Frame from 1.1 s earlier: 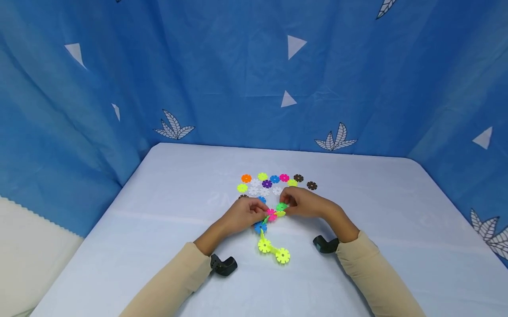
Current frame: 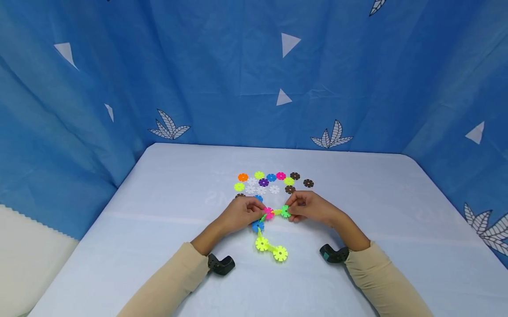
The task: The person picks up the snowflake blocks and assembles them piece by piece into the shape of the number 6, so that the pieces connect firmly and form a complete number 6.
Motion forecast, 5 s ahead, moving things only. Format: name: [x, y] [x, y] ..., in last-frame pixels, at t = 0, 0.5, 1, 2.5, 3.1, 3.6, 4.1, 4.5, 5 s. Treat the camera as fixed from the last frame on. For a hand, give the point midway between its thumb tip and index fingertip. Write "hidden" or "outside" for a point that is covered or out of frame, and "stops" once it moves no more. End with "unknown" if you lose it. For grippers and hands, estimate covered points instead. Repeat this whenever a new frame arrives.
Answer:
blue snowflake block: [258, 198] [258, 198] [258, 198] [258, 199] [278, 203] [298, 210] [294, 216] [290, 215] [286, 214]
right hand: [288, 211] [286, 213] [284, 214] [257, 201] [278, 207] [298, 214] [298, 218] [295, 219] [288, 220]

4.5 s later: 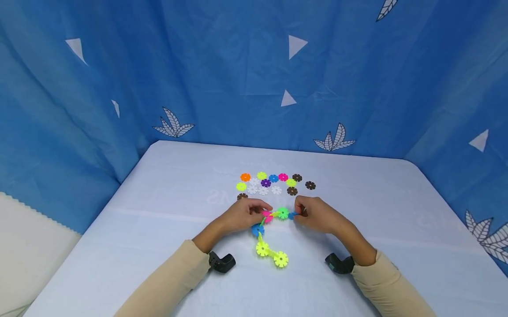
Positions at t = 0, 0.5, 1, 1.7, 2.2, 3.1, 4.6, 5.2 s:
green snowflake block: [283, 213] [278, 214] [274, 215] stops
blue snowflake block: [292, 216] [288, 215] [283, 215] stops
brown snowflake block: [242, 196] [242, 196] [242, 196] [242, 196] [242, 196] [242, 196] [274, 201] [300, 217]
right hand: [296, 220] [290, 221] [286, 223] [284, 224] [284, 224] [282, 211] [273, 205] [300, 219]

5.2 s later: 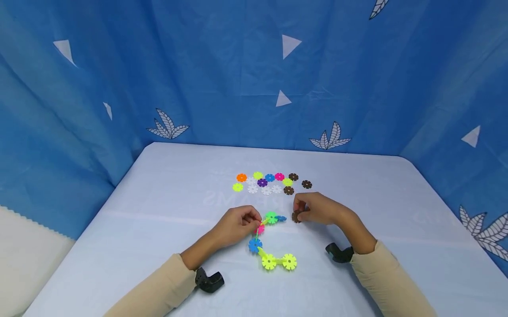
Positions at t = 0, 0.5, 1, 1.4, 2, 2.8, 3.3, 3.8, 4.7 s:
brown snowflake block: [296, 217] [292, 220] [287, 219] [286, 219] [284, 219] stops
brown snowflake block: [288, 190] [288, 190] [288, 190] [288, 190] [288, 190] [288, 190] [288, 190] [291, 193] [298, 207]
right hand: [297, 218] [293, 219] [289, 219] [288, 220] [285, 219] [286, 217] [292, 191] [293, 196] [301, 207]

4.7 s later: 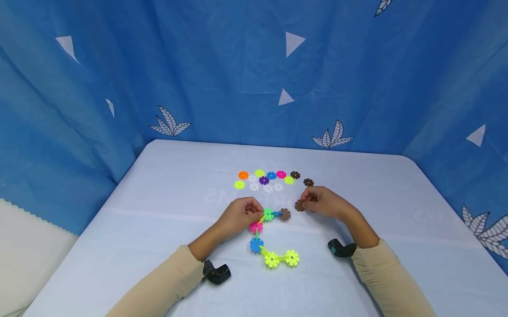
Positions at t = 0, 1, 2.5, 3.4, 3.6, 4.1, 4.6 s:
brown snowflake block: [285, 214] [279, 208] stops
brown snowflake block: [300, 205] [287, 210] stops
right hand: [303, 206] [291, 219] [288, 219] [287, 218] [287, 218] [294, 207] [308, 183]

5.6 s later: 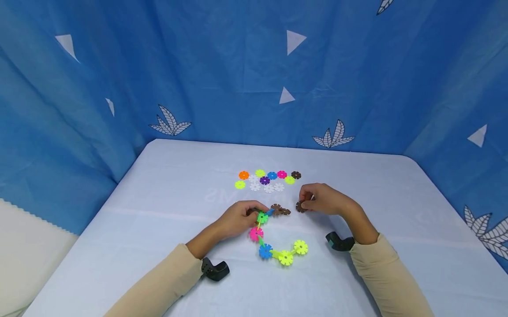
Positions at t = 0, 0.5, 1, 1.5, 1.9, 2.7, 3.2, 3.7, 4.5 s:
brown snowflake block: [301, 207] [293, 211] [289, 210] [288, 211] [286, 211] [287, 212] [288, 212] [288, 212] [284, 206]
neon yellow snowflake block: [290, 180] [290, 180] [290, 180] [290, 180] [290, 180] [290, 180] [290, 181] [293, 184] [295, 207]
right hand: [302, 207] [294, 211] [290, 212] [289, 211] [287, 212] [289, 206] [291, 181] [296, 187] [300, 212]

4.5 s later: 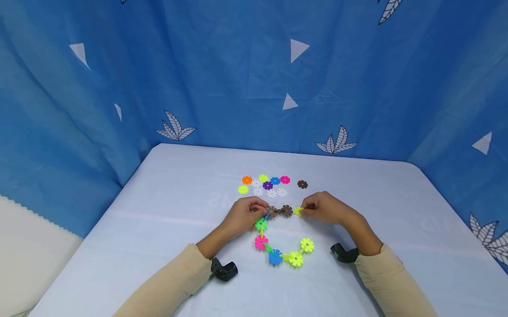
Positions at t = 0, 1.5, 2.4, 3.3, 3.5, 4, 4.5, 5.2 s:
multicolored snowflake block chain: [264, 245] [265, 248] [267, 251] [269, 252] [271, 251] [273, 249] [274, 250] [275, 254]
green snowflake block: [261, 225] [259, 230] [259, 233] [259, 234] [260, 234] [261, 233] [262, 234] [262, 238]
blue snowflake block: [267, 217] hidden [262, 223] [262, 223] [262, 223] [262, 223] [263, 224] [262, 228]
brown snowflake block: [271, 212] hidden hidden [266, 218] [265, 218] [265, 217] [265, 218] [265, 222]
brown snowflake block: [279, 211] [274, 211] [273, 213] [271, 213] stops
brown snowflake block: [287, 210] [280, 210] [278, 210] [276, 209] stops
neon yellow snowflake block: [298, 211] [289, 212] [286, 211] stops
white snowflake block: [282, 192] [282, 192] [282, 192] [283, 192] [288, 198] [297, 208] stops
right hand: [303, 217] [292, 220] [289, 220] [283, 196] [289, 201] [300, 208] [296, 209] [295, 210]

